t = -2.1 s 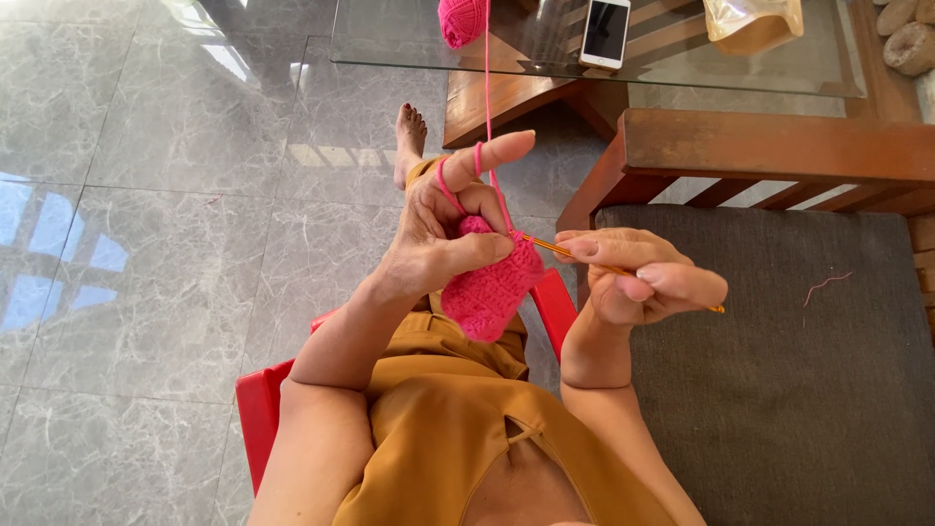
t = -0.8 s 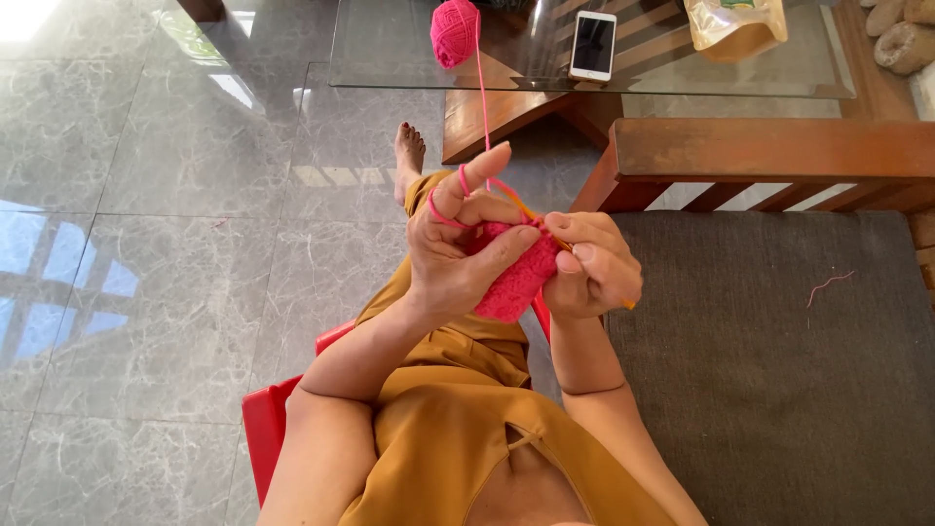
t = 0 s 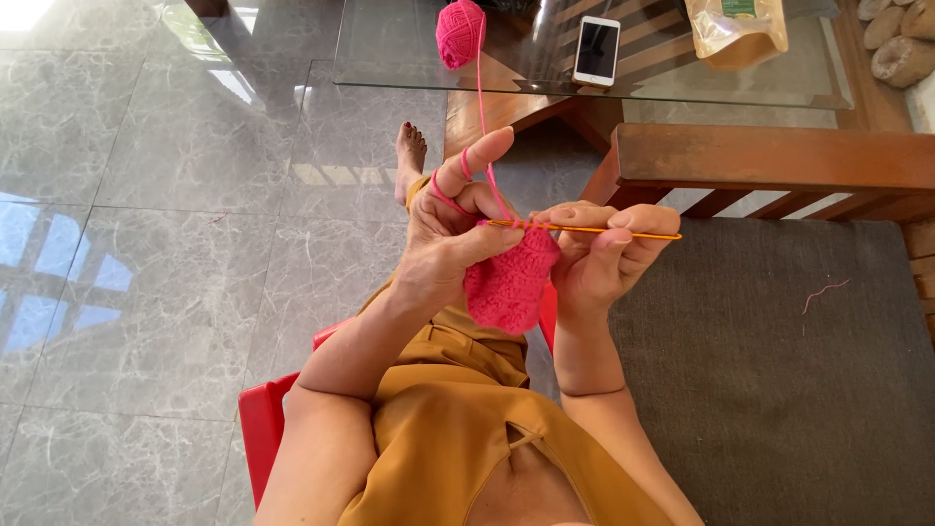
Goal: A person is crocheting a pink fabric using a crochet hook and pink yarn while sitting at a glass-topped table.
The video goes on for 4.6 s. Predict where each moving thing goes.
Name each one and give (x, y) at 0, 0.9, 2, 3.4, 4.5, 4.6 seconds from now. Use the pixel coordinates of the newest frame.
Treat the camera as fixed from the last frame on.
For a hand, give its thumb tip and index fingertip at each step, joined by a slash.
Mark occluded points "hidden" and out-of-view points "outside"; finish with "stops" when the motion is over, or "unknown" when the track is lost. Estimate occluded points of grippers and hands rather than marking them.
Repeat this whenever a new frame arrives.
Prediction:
pink crocheted fabric: (511, 278) (474, 294) (524, 268) (515, 274) (487, 303) (478, 310)
orange crochet hook: (581, 229) (604, 293) (579, 216) (599, 221) (619, 272) (618, 270)
left hand: (515, 234)/(492, 136) (497, 251)/(519, 180) (539, 250)/(515, 155) (522, 229)/(503, 145) (504, 254)/(526, 176) (500, 254)/(532, 187)
right hand: (625, 242)/(624, 233) (610, 325)/(621, 307) (621, 227)/(617, 215) (642, 227)/(646, 218) (633, 294)/(643, 291) (633, 289)/(646, 283)

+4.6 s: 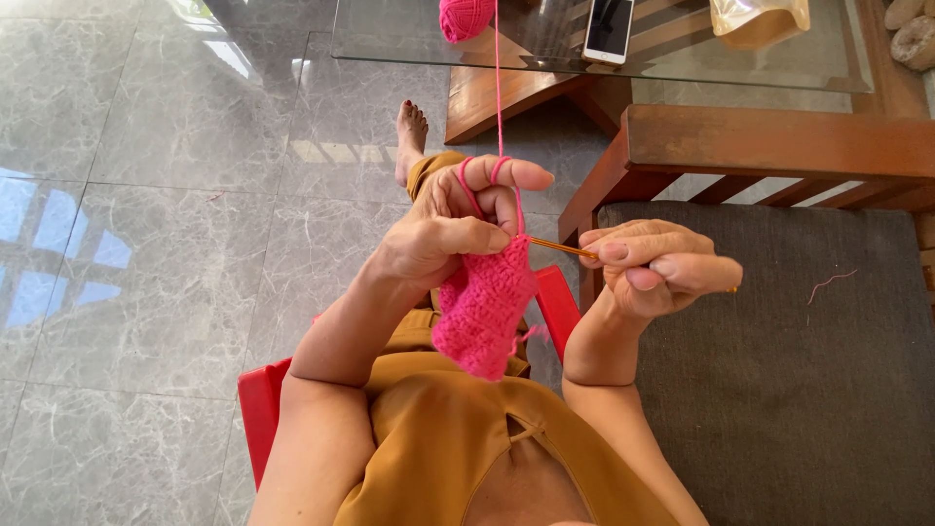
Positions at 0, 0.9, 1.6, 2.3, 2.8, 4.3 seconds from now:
pink crocheted fabric: (484, 302) (541, 273) (533, 277) (513, 282) (505, 275) (497, 309)
orange crochet hook: (631, 264) (594, 254) (605, 235) (613, 272) (626, 286) (638, 236)
left hand: (508, 245)/(543, 175) (553, 234)/(527, 154) (538, 228)/(520, 141) (514, 226)/(516, 137) (509, 258)/(546, 203) (524, 265)/(562, 229)
right hand: (646, 285)/(659, 278) (604, 285)/(618, 288) (636, 254)/(648, 243) (627, 309)/(618, 292) (613, 299)/(630, 302) (651, 223)/(665, 222)

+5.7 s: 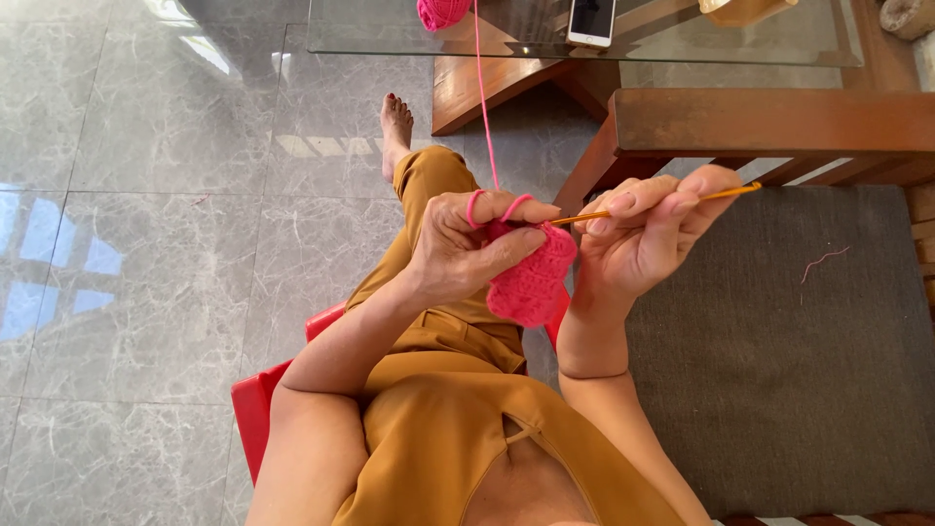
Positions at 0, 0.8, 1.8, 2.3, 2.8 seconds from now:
pink crocheted fabric: (530, 275) (504, 265) (516, 257) (521, 242) (591, 221)
orange crochet hook: (653, 206) (642, 204) (592, 186) (558, 193) (663, 172)
left hand: (544, 240)/(550, 213) (524, 231)/(515, 207) (538, 225)/(512, 168) (543, 210)/(513, 167) (476, 225)/(461, 214)
right hand: (692, 202)/(699, 196) (656, 199)/(677, 196) (625, 174)/(630, 171) (575, 199)/(574, 194) (693, 165)/(681, 175)

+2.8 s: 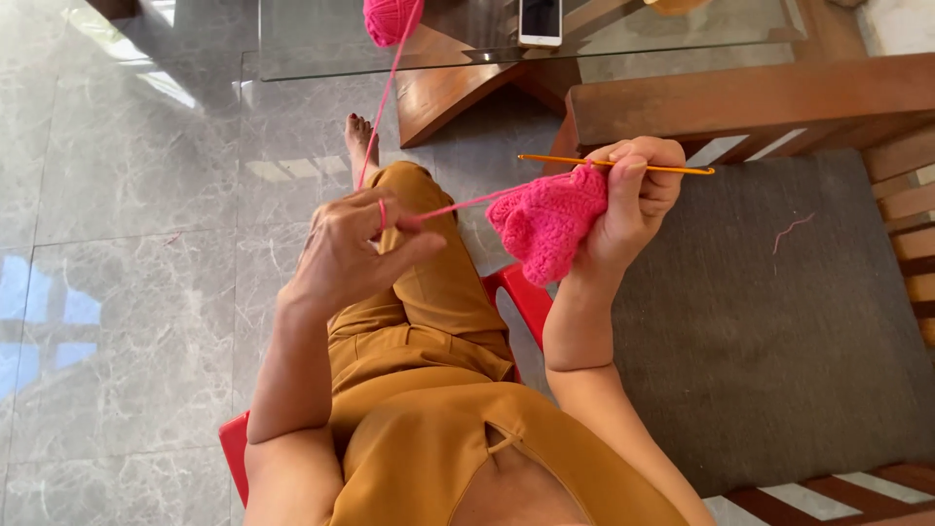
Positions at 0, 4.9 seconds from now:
pink crocheted fabric: (551, 219) (705, 133)
left hand: (436, 237)/(421, 228) (440, 9)/outside
right hand: (640, 154)/(631, 164) (831, 77)/(820, 52)

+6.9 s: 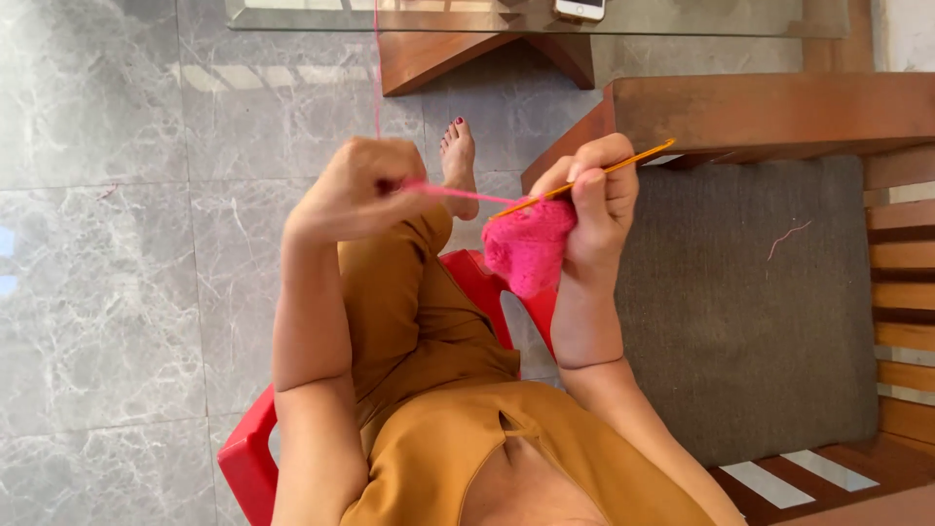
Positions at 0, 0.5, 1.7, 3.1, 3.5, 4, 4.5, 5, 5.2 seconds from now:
pink crocheted fabric: (527, 244) (553, 327) (546, 365) (547, 382) (558, 338) (537, 351) (530, 379) (528, 372) (534, 363)
orange crochet hook: (584, 178) (616, 271) (612, 332) (658, 360) (598, 364) (643, 360) (605, 281) (574, 316) (576, 320)
left hand: (426, 189)/(395, 212) (450, 297)/(446, 298) (554, 319)/(486, 275) (540, 357)/(515, 313) (536, 315)/(518, 325) (535, 330)/(498, 253) (534, 339)/(525, 284) (550, 344)/(524, 323) (554, 338)/(476, 272)
right hand: (591, 173)/(580, 176) (635, 269)/(613, 257) (601, 336)/(602, 316) (644, 361)/(647, 350) (579, 372)/(571, 341) (632, 360)/(630, 340) (621, 283)/(617, 273) (567, 324)/(589, 311) (563, 326)/(576, 314)

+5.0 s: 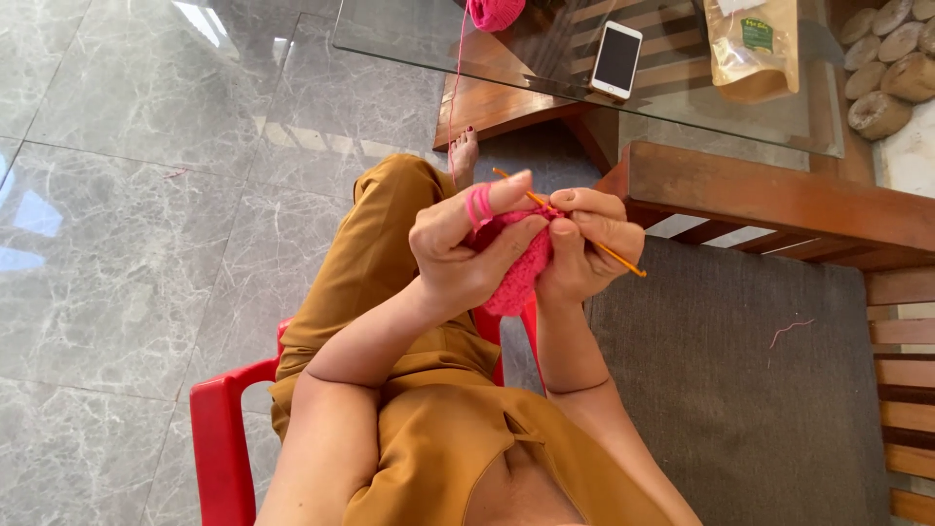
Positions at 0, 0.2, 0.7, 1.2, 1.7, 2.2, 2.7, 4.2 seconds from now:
pink crocheted fabric: (516, 263) (523, 256) (515, 263) (501, 279) (537, 282) (522, 269) (533, 277) (504, 287)
orange crochet hook: (570, 222) (571, 230) (636, 264) (635, 265) (603, 222) (583, 249) (584, 249) (649, 259)
left hand: (542, 223)/(521, 172) (548, 212)/(486, 118) (532, 225)/(497, 108) (515, 237)/(530, 154) (558, 236)/(539, 170) (553, 227)/(522, 122) (560, 233)/(541, 143) (531, 239)/(544, 166)
right hand: (562, 222)/(585, 226) (557, 230)/(572, 229) (634, 266)/(635, 256) (625, 257)/(629, 254) (610, 219)/(623, 223) (567, 245)/(599, 249) (573, 253)/(594, 254) (658, 261)/(661, 256)

